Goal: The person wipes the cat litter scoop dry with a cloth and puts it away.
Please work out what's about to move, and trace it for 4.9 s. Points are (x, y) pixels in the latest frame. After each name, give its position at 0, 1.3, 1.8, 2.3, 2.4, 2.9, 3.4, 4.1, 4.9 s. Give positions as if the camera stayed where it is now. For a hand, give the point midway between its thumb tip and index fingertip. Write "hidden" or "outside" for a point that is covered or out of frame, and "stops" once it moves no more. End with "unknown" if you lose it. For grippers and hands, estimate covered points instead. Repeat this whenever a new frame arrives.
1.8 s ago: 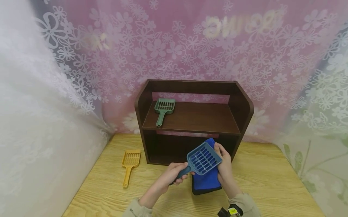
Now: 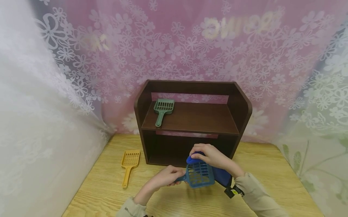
blue litter scoop: (196, 175) (192, 164) (185, 155) (185, 151) (184, 150) (185, 152) (191, 160) (194, 165) (190, 156)
blue cloth: (216, 171) (215, 172) (205, 171) (197, 177) (195, 180) (196, 178) (205, 172) (201, 177) (210, 175)
left hand: (187, 177) (184, 169) (183, 162) (185, 160) (184, 158) (185, 160) (187, 168) (190, 172) (186, 163)
right hand: (194, 157) (206, 146) (211, 147) (204, 154) (201, 157) (205, 155) (213, 146) (209, 146) (214, 150)

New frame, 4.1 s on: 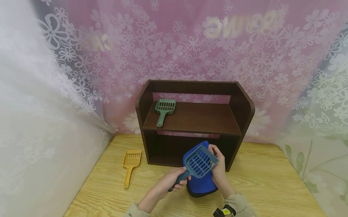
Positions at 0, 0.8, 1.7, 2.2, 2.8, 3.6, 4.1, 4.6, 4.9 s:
blue litter scoop: (196, 165) (191, 156) (188, 136) (187, 121) (186, 112) (188, 110) (190, 110) stops
blue cloth: (202, 178) (212, 175) (215, 175) (219, 175) (218, 177) (220, 181) (220, 182) stops
left hand: (192, 173) (187, 164) (184, 144) (183, 130) (185, 118) (189, 114) stops
right hand: (211, 147) (215, 151) (214, 153) (213, 155) (212, 157) (214, 160) (215, 161) stops

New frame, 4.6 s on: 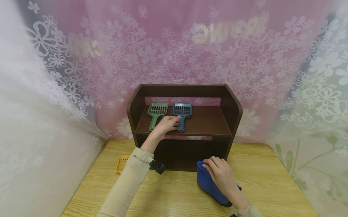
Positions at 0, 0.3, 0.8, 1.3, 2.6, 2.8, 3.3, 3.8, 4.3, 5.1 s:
yellow litter scoop: (122, 166) (122, 166) (122, 166) (122, 166) (122, 166) (121, 167) (119, 169) (118, 172) (128, 174) (141, 172)
blue cloth: (212, 183) (212, 184) (210, 184) (209, 183) (206, 184) (207, 184) (205, 184) (204, 184) (205, 183) (208, 179)
left hand: (183, 117) (182, 116) (170, 114) (146, 123) (123, 171) (125, 171) (126, 173) (125, 178) (134, 181) (147, 179)

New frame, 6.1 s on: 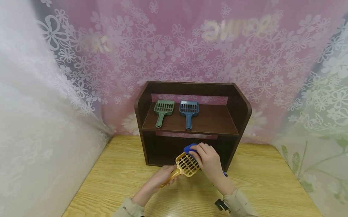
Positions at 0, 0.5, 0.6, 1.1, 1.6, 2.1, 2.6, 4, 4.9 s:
yellow litter scoop: (185, 167) (183, 164) (184, 164) (184, 165) (188, 162) (187, 162) (182, 159) (188, 162) (188, 164)
blue cloth: (199, 153) (199, 151) (199, 151) (200, 151) (202, 149) (201, 148) (198, 150) (204, 154) (212, 166)
left hand: (183, 169) (184, 166) (184, 166) (186, 166) (187, 166) (187, 165) (182, 162) (187, 165) (184, 168)
right hand: (193, 151) (188, 159) (189, 160) (188, 160) (195, 154) (191, 157) (192, 165) (197, 160) (209, 151)

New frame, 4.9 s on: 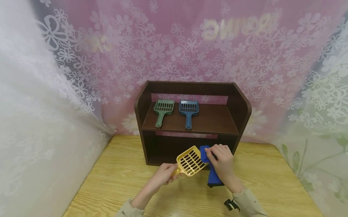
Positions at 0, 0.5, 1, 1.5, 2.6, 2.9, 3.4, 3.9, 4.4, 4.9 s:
yellow litter scoop: (188, 163) (187, 157) (193, 162) (188, 157) (200, 180) (201, 180) (192, 171) (186, 155) stops
blue cloth: (212, 165) (203, 170) (204, 174) (203, 179) (207, 167) (206, 166) (216, 169) (206, 170) (197, 178) (196, 185)
left hand: (184, 168) (184, 165) (189, 166) (184, 162) (190, 179) (190, 179) (185, 170) (183, 161) (186, 162) (187, 161)
right hand: (210, 150) (212, 145) (213, 148) (210, 153) (198, 159) (198, 158) (210, 151) (213, 149) (204, 158) (200, 163)

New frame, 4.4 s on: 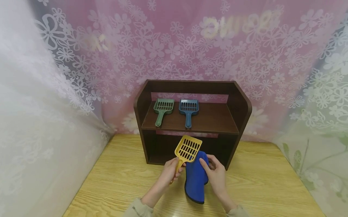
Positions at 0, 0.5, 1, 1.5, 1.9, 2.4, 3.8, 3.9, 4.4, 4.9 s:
yellow litter scoop: (186, 153) (186, 152) (188, 156) (195, 163) (196, 164) (195, 157) (213, 122) (213, 120) (216, 113) (212, 110)
blue cloth: (197, 177) (196, 184) (203, 175) (204, 175) (205, 179) (216, 174) (223, 175) (224, 176) (227, 179) (229, 181)
left hand: (186, 161) (186, 161) (187, 165) (191, 170) (192, 170) (191, 163) (213, 127) (215, 125) (220, 118) (222, 116)
right hand: (204, 157) (200, 163) (210, 153) (212, 150) (209, 153) (220, 153) (230, 157) (230, 157) (234, 159) (237, 161)

